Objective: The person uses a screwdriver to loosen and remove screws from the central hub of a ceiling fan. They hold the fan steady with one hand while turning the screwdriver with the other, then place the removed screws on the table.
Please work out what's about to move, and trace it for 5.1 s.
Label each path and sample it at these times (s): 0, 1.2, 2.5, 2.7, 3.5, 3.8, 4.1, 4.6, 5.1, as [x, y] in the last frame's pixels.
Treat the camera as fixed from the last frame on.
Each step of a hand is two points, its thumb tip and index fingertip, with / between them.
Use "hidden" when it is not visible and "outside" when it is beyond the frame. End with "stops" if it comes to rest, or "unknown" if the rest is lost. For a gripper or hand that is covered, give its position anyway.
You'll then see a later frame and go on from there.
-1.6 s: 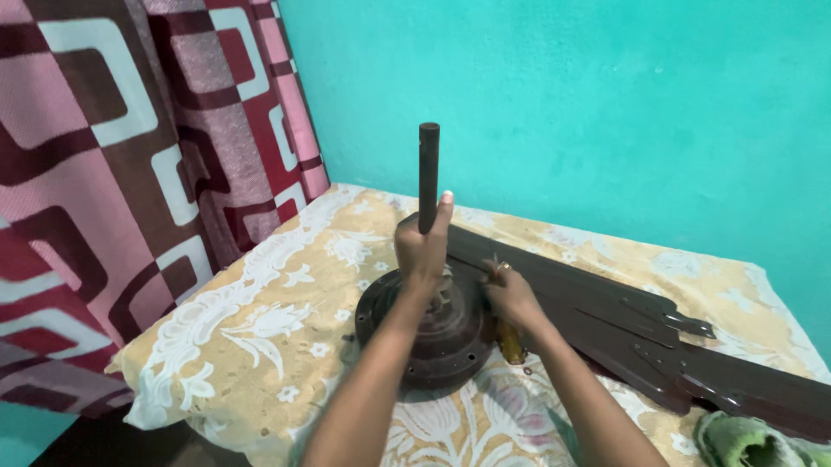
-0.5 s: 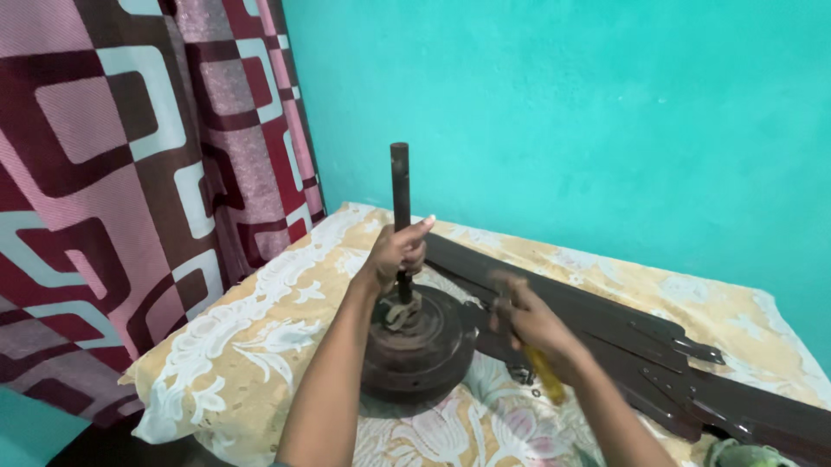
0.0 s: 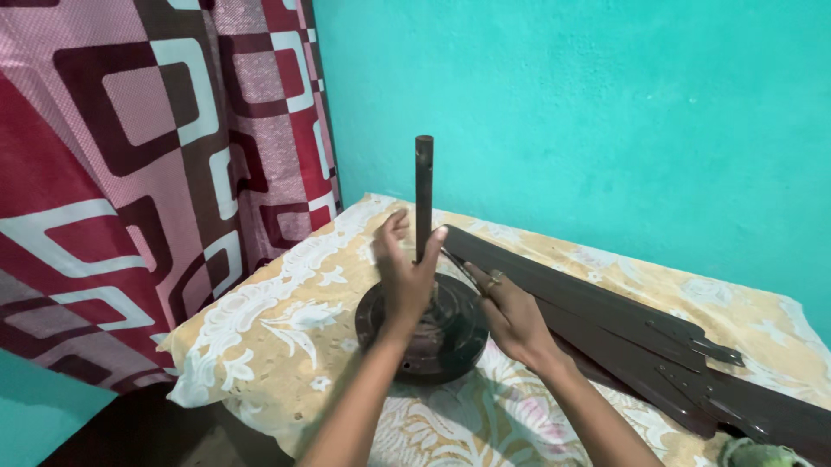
yellow-handled screwdriver: [483, 288] [494, 287] [501, 354] [502, 363] stops
left hand: [440, 232]/[409, 222] [399, 264]/[416, 252] [391, 269]/[409, 264] [396, 278]/[415, 270] [410, 295]/[402, 282] [401, 277]/[383, 272] [423, 264]/[439, 267] [411, 259]/[435, 269] [411, 258]/[434, 260]
right hand: [484, 296]/[471, 263] [505, 300]/[501, 292] [417, 268]/[420, 260] [423, 267]/[415, 254] [414, 188]/[423, 219] [430, 212]/[431, 218] [441, 269]/[446, 279] [433, 275]/[440, 280] [437, 278]/[441, 276]

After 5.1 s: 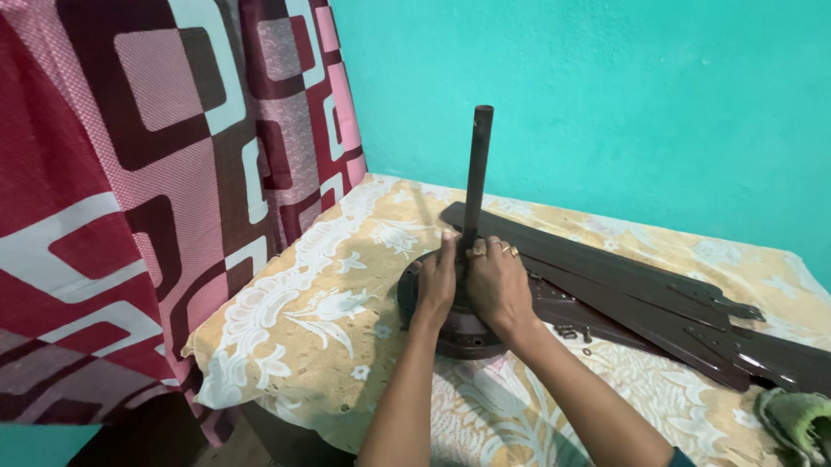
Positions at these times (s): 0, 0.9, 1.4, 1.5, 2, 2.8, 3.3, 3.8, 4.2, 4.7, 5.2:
brown ceiling fan motor with downrod: [462, 293] [464, 291] [466, 296] [464, 298] [473, 288] [488, 311] [482, 305] stops
yellow-handled screwdriver: [536, 335] [536, 335] [536, 335] [536, 335] [536, 335] [536, 335] [536, 335] [562, 307] [577, 289] [577, 309] [576, 310]
left hand: [445, 236]/[464, 237] [441, 246]/[442, 238] [453, 271]/[448, 254] [455, 273]/[450, 251] [512, 165]/[498, 183] [518, 191]/[500, 221] [505, 208]/[491, 234] [495, 233]/[495, 248] stops
right hand: [475, 255]/[477, 253] [495, 263]/[491, 244] [494, 270]/[482, 258] [494, 273]/[484, 262] [483, 268]/[478, 258] [510, 319]/[504, 265] [519, 310]/[537, 314] [565, 310]/[574, 314] [600, 312]/[589, 287] [597, 333]/[609, 332] [605, 335]/[629, 349]

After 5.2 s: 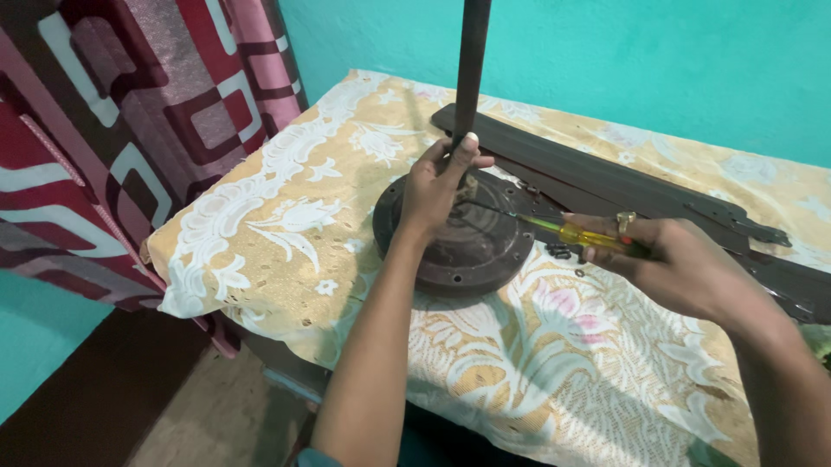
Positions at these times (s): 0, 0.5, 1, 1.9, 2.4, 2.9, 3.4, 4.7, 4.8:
yellow-handled screwdriver: [570, 233] [572, 236] [571, 237] [575, 241] [571, 243] [573, 243] [572, 245] [562, 253] [558, 259]
right hand: [599, 264]/[625, 280] [603, 261]/[624, 276] [606, 263]/[606, 273] [598, 272]/[613, 269] [597, 275]/[611, 270] [604, 275]/[619, 277] [601, 277]/[612, 271] [585, 273]/[579, 270] [580, 265]/[560, 258]

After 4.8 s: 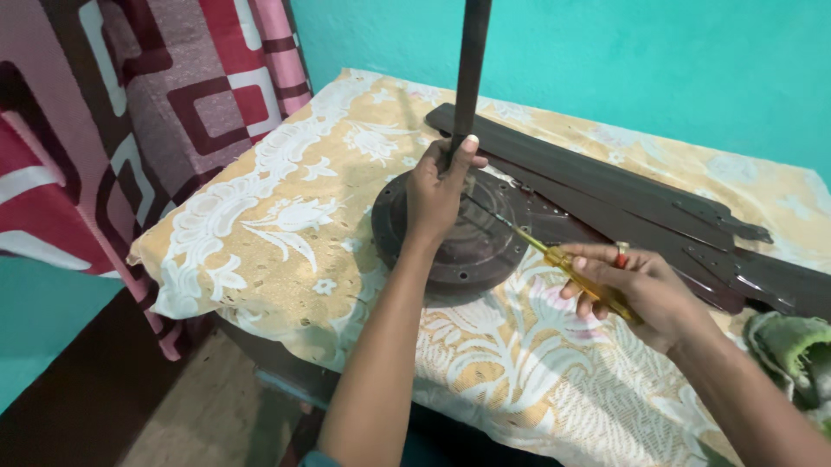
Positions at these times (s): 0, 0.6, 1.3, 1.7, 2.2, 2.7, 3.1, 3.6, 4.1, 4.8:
yellow-handled screwdriver: [556, 257] [561, 251] [563, 252] [563, 250] [562, 249] [562, 250] [562, 251] [564, 253] [562, 250] [531, 242]
right hand: [579, 262]/[558, 256] [587, 284]/[579, 274] [584, 275]/[568, 264] [582, 277]/[571, 264] [582, 275]/[569, 263] [586, 274]/[567, 262] [585, 275]/[570, 264] [583, 278]/[570, 267] [582, 272]/[576, 253] [550, 265]/[548, 239]

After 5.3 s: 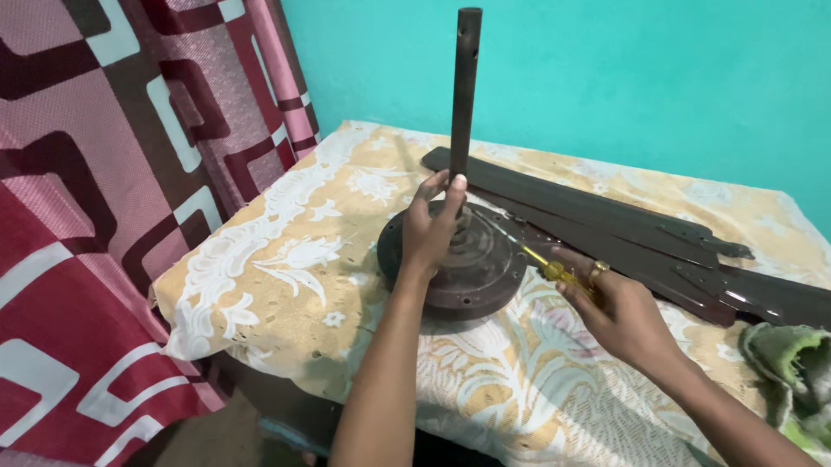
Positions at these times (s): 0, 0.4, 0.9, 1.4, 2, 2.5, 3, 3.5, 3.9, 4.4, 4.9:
left hand: [462, 182]/[451, 172] [458, 188]/[452, 174] [456, 195]/[443, 176] [455, 195]/[460, 203] [457, 193]/[462, 202] [461, 192]/[463, 199] [462, 183]/[464, 194] stops
right hand: [570, 294]/[564, 256] [561, 291]/[554, 257] [586, 292]/[567, 269] [575, 302]/[560, 275] [581, 294]/[567, 269] [578, 288]/[568, 268] [580, 283]/[571, 265] [582, 282]/[574, 266] stops

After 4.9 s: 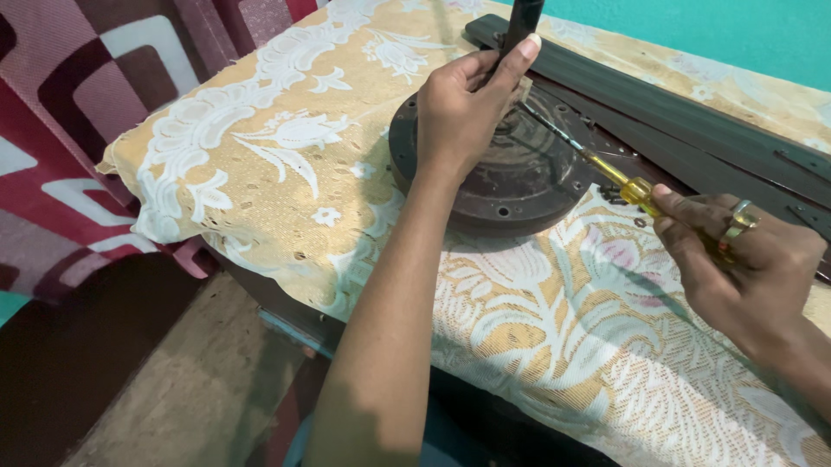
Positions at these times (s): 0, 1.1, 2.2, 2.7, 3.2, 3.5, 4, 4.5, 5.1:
yellow-handled screwdriver: [636, 191] [637, 192] [642, 179] [651, 173] [642, 183] [644, 179] stops
left hand: [531, 52]/[520, 73] [527, 50]/[522, 68] [531, 49]/[517, 72] [525, 52]/[516, 69] [532, 52]/[521, 75] [530, 49]/[512, 70] [532, 50]/[516, 75] [529, 51]/[517, 72] [495, 30]/[509, 99]
right hand: [668, 216]/[661, 202] [653, 225]/[668, 192] [671, 208]/[692, 217] [674, 205]/[677, 192] [663, 221]/[675, 206] [671, 210]/[679, 194] [674, 204]/[688, 200] [669, 206]/[679, 197] [673, 209]/[681, 197]

